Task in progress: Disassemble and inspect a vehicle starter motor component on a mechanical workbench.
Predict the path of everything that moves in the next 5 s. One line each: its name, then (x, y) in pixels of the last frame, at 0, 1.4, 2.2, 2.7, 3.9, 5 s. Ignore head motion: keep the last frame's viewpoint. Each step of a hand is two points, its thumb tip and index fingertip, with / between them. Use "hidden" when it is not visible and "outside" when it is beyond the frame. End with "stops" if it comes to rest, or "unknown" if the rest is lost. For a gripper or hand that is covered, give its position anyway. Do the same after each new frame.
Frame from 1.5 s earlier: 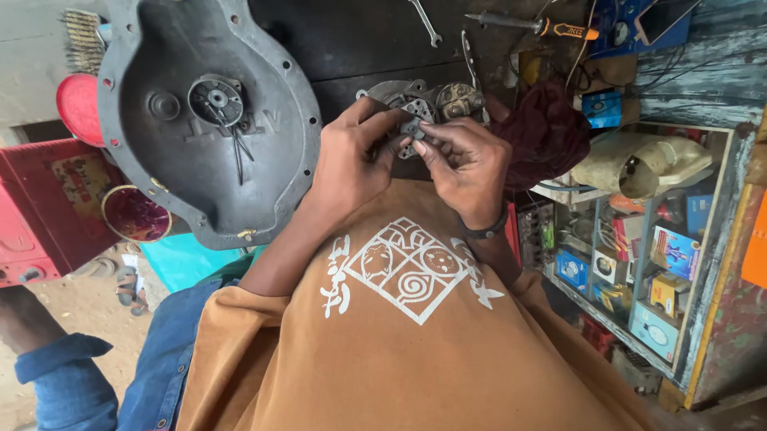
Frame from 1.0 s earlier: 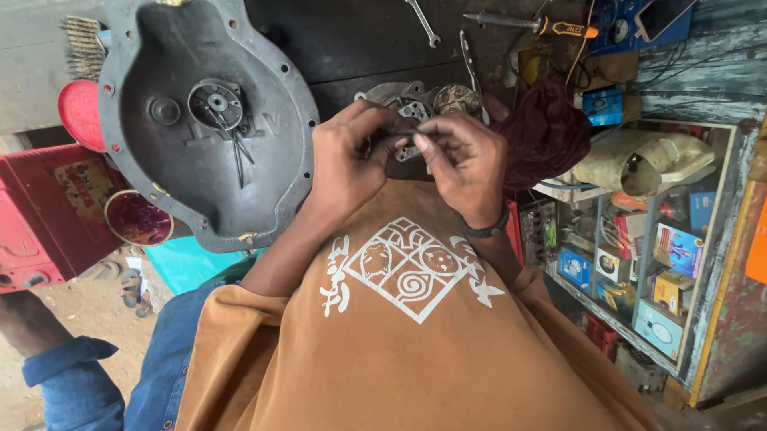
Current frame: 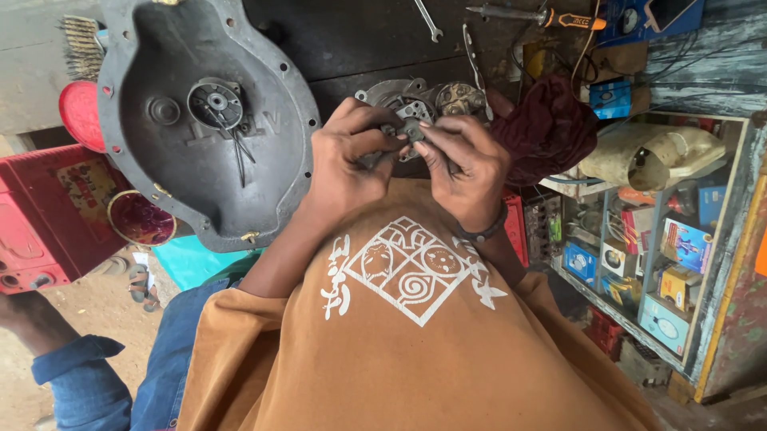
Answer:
round metal starter motor end cap: (217, 104) (217, 104) (236, 104) (182, 137) (339, 175) (364, 124)
left hand: (400, 153)/(402, 140) (357, 152)/(348, 116) (259, 121)/(222, 77) (194, 134)/(176, 113) (323, 200)/(348, 143) (317, 114)/(381, 95)
right hand: (417, 140)/(422, 121) (502, 152)/(508, 143) (413, 235)/(404, 226) (399, 224)/(392, 215) (475, 125)/(485, 122) (549, 153)/(561, 149)

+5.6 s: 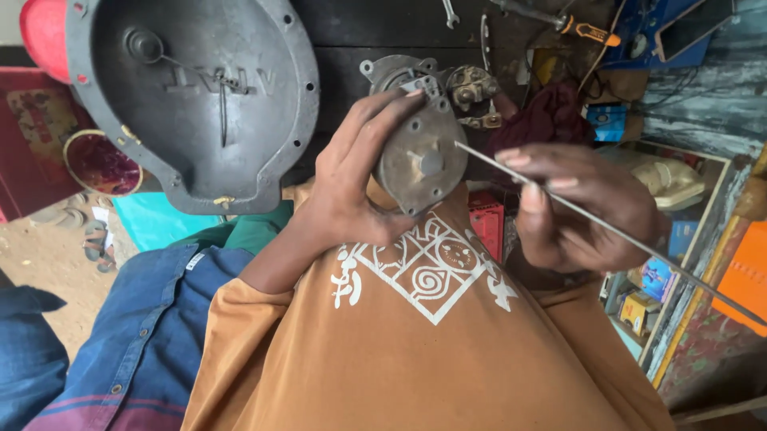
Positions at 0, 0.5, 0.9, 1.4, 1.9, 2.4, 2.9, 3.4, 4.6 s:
round metal starter motor end cap: (422, 156) (415, 183) (421, 188) (416, 175) (417, 185) (437, 174) (438, 138) (435, 126) (429, 124)
long thin metal through bolt: (611, 230) (565, 233) (577, 242) (534, 210) (502, 186) (534, 218) (476, 172) (466, 139) (503, 149)
left hand: (419, 209)/(412, 99) (418, 219)/(407, 125) (418, 229)/(419, 131) (418, 213)/(412, 119) (410, 209)/(433, 132) (418, 213)/(436, 132) (430, 164)/(426, 157) (417, 160)/(420, 147) (412, 166)/(402, 82)
right hand: (539, 187)/(562, 168) (485, 199)/(510, 184) (502, 214)/(528, 202) (523, 209)/(519, 155) (526, 217)/(477, 174) (517, 200)/(480, 183) (453, 161)/(462, 146) (452, 135)/(450, 115) (477, 143)/(491, 119)

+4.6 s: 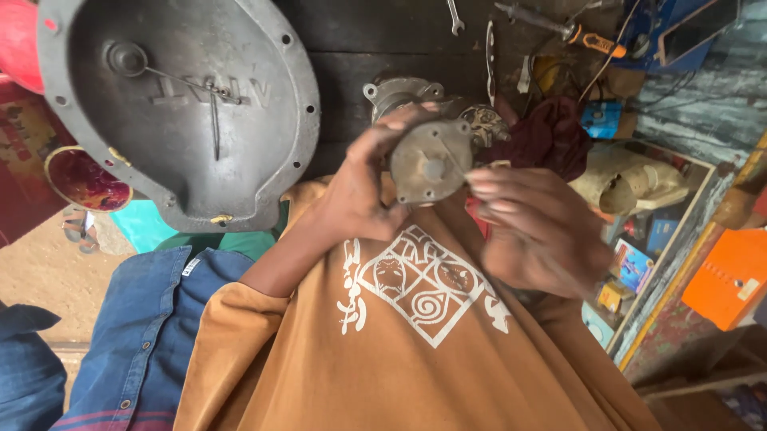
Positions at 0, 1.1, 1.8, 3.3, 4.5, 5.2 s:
round metal starter motor end cap: (430, 162) (346, 168) (356, 154) (409, 151) (412, 139) (389, 123)
long thin metal through bolt: (503, 218) (607, 197) (610, 198) (550, 237) (537, 252) (544, 247)
left hand: (411, 196)/(404, 125) (369, 211)/(292, 139) (375, 205)/(293, 119) (410, 191)/(404, 109) (449, 176)/(381, 84) (403, 179)/(384, 67)
right hand: (479, 208)/(493, 186) (553, 183)/(585, 161) (565, 177)/(599, 168) (508, 215)/(543, 206) (499, 230)/(529, 226) (508, 228)/(534, 223)

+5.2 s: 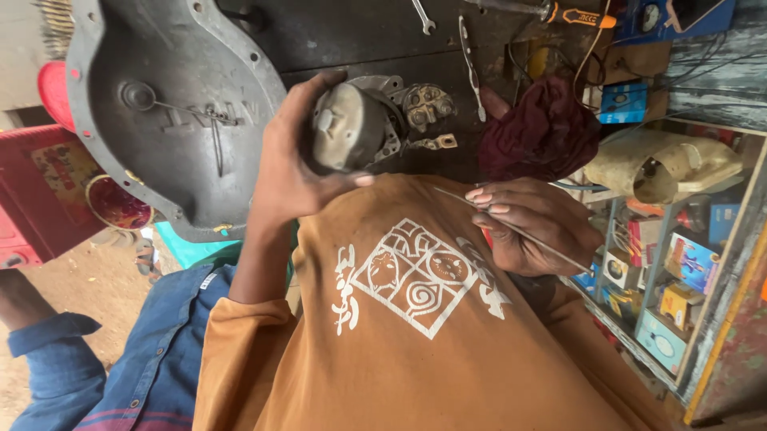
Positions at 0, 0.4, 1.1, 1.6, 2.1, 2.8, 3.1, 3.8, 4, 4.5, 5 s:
round metal starter motor end cap: (349, 127) (332, 131) (363, 139) (374, 136) (376, 138) (376, 145) (380, 147) (373, 146) (365, 139) (374, 147) (392, 132)
long thin metal through bolt: (512, 227) (516, 223) (482, 163) (492, 162) (469, 155) (443, 147) (424, 177) (424, 175) (496, 180) (514, 197) (427, 145)
left hand: (373, 179)/(334, 76) (333, 196)/(330, 84) (336, 170)/(390, 89) (338, 169)/(392, 92) (370, 185)/(404, 108) (372, 176)/(405, 95) (379, 175)/(408, 87) (373, 179)/(366, 63) (379, 174)/(339, 77) (389, 178)/(353, 102) (383, 158)/(375, 111)
right hand: (474, 213)/(496, 202) (482, 212)/(500, 199) (461, 166)/(462, 157) (472, 167)/(479, 154) (478, 158)/(474, 157) (400, 153)/(408, 138) (398, 159)/(406, 137) (402, 167)/(410, 148) (478, 181)/(462, 148) (504, 209)/(497, 169) (394, 182)/(418, 140)

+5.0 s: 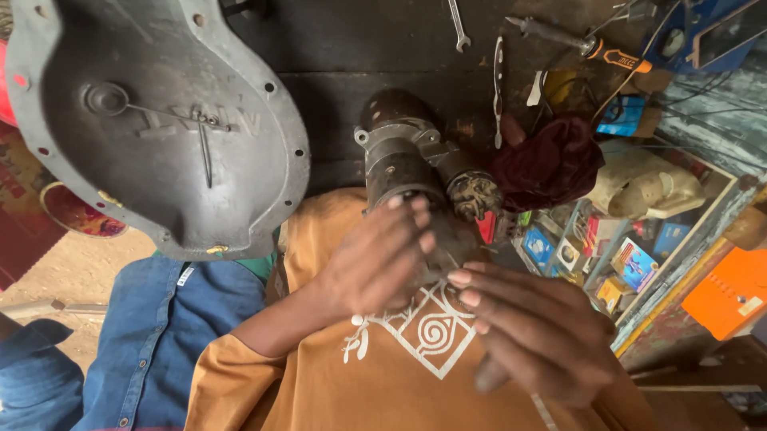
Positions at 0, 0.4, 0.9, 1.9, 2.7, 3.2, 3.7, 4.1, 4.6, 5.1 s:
round metal starter motor end cap: (439, 248) (442, 249) (446, 250) (431, 264) (421, 268) (426, 264) (428, 246) (430, 249) (438, 239) (438, 229)
long thin metal through bolt: (501, 338) (470, 278) (437, 214) (429, 259) (354, 281) (386, 247) (371, 257) (400, 255) (428, 206) (418, 171)
left hand: (421, 263)/(426, 231) (431, 268)/(431, 254) (429, 272)/(430, 262) (439, 281)/(414, 229) (433, 273)/(412, 237) (442, 272)/(420, 226) (436, 268)/(416, 210) (432, 265)/(415, 201) (446, 263)/(426, 218) (429, 244)/(413, 197)
right hand: (463, 380)/(489, 323) (442, 345)/(474, 318) (445, 325)/(459, 310) (509, 269)/(513, 260) (485, 254)/(475, 255) (481, 259)/(474, 249) (473, 258)/(468, 240) (498, 262)/(495, 256) (458, 224)/(432, 188) (449, 211)/(430, 178)

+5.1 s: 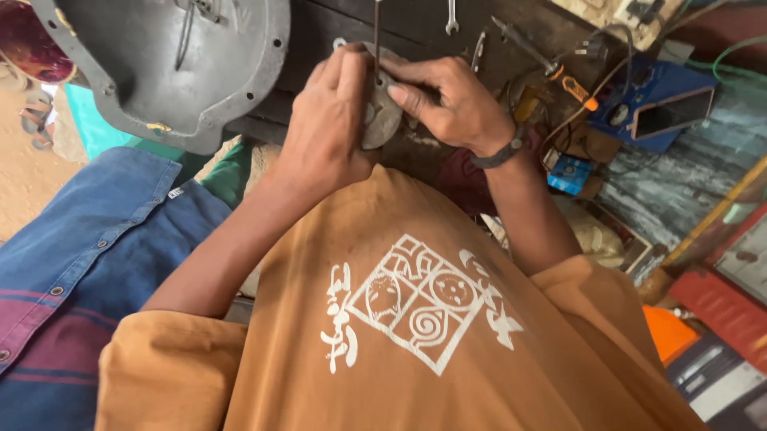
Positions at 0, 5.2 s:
round metal starter motor end cap: (378, 115) (417, 29)
left hand: (364, 137)/(366, 59) (419, 70)/outside

